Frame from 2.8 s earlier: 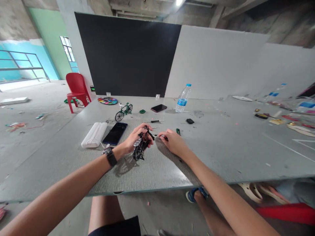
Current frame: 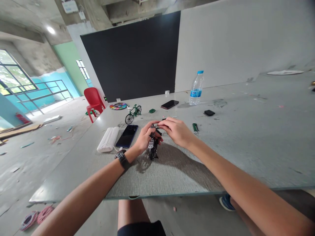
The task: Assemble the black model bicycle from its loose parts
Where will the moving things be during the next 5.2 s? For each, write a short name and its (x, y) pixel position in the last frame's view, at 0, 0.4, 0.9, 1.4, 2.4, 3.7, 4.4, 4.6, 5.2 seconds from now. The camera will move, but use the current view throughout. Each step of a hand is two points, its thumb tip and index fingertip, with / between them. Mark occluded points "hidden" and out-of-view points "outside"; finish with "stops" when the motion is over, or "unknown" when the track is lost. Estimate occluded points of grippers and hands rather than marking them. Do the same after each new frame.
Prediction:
black model bicycle: (153, 144) (153, 145) (153, 144) (153, 144) (153, 144) (153, 144) (154, 146) (154, 146) (132, 130)
left hand: (157, 127)/(161, 123) (156, 127)/(160, 123) (157, 127)/(160, 123) (157, 127)/(160, 124) (157, 126)/(160, 125) (157, 127)/(159, 121) (159, 128)/(159, 126) (158, 128)/(159, 126) (128, 111)/(134, 108)
right hand: (160, 125)/(157, 127) (162, 126)/(157, 125) (162, 124)/(159, 124) (162, 125)/(160, 125) (159, 125)/(160, 125) (168, 114)/(166, 115) (183, 109)/(184, 114) (196, 109)/(201, 112) (194, 113)/(195, 114)

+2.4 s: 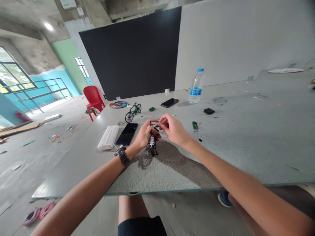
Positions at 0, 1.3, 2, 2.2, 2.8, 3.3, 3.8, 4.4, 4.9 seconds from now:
black model bicycle: (153, 142) (153, 141) (154, 143) (153, 143) (133, 128) (137, 128) (154, 135) (151, 139) (149, 139)
small silver handlebar: hidden hidden hidden hidden (152, 137) (149, 137) (160, 114) (156, 115) (154, 121)
left hand: (156, 124)/(160, 123) (157, 125)/(159, 119) (158, 126)/(159, 124) (158, 125)/(159, 124) (128, 109)/(134, 106) (133, 113)/(138, 111) (151, 120)/(150, 115) (155, 126)/(142, 113) (155, 123)/(144, 115)
right hand: (159, 123)/(160, 123) (168, 112)/(166, 113) (183, 108)/(184, 112) (196, 107)/(201, 110) (194, 111)/(195, 112) (148, 138)/(149, 137) (159, 115)/(159, 117) (157, 116)/(154, 117) (153, 121)/(154, 122)

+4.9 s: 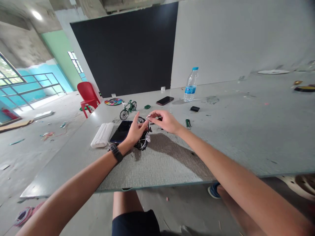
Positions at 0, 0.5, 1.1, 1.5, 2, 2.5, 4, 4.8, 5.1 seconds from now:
small silver handlebar: (148, 118) (157, 111) (148, 120) (149, 122) (148, 124) (148, 120) stops
left hand: (149, 120)/(139, 112) (149, 124)/(148, 114) (149, 124)/(149, 123) (148, 126)/(150, 126) (150, 126)/(151, 126) (146, 122)/(147, 119) stops
right hand: (148, 118)/(148, 119) (157, 109)/(154, 110) (149, 120)/(149, 122) (152, 119)/(152, 122) (163, 131)/(166, 130) (158, 117)/(158, 119) (148, 119)/(148, 121) stops

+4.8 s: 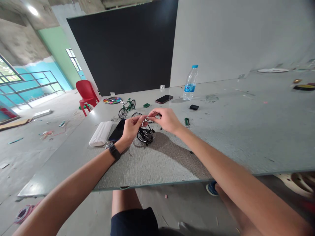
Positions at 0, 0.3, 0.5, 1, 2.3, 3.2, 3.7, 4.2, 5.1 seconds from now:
left hand: (145, 116)/(147, 116) (149, 121)/(147, 115) (149, 121)/(147, 115) (146, 117)/(147, 116) (149, 121)/(148, 117) (145, 115)/(145, 117) (147, 120)/(146, 114) (147, 119)/(145, 115) (149, 121)/(147, 115)

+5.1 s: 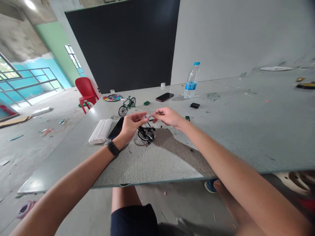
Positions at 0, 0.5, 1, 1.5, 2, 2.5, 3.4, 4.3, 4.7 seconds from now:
left hand: (149, 119)/(147, 113) (149, 119)/(147, 114) (147, 116)/(146, 116) (146, 116)/(145, 115) (146, 117)/(144, 115) (147, 117)/(146, 115) (144, 115)/(144, 116) stops
right hand: (148, 115)/(153, 119) (149, 115)/(155, 118) (148, 115)/(154, 117) (148, 115)/(154, 117) (148, 115)/(154, 115) (147, 117)/(150, 118) (169, 116)/(170, 117) (166, 123)/(166, 123) (174, 123)/(175, 122)

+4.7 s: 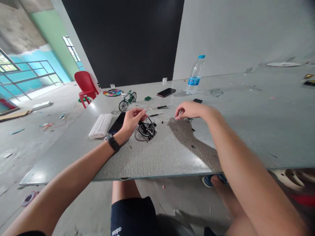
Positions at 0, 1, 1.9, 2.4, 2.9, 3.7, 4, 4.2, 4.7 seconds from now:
small silver handlebar: (149, 109) (149, 112) (151, 115) stops
left hand: (146, 110)/(146, 112) (149, 112)/(148, 115) (150, 114)/(149, 116) stops
right hand: (176, 119)/(176, 118) (170, 118)/(173, 120) (167, 118)/(170, 118) (166, 119)/(169, 119) (168, 120)/(172, 120) (173, 114)/(175, 113) (170, 120)/(172, 119) (168, 119)/(172, 120) (173, 113)/(172, 116)

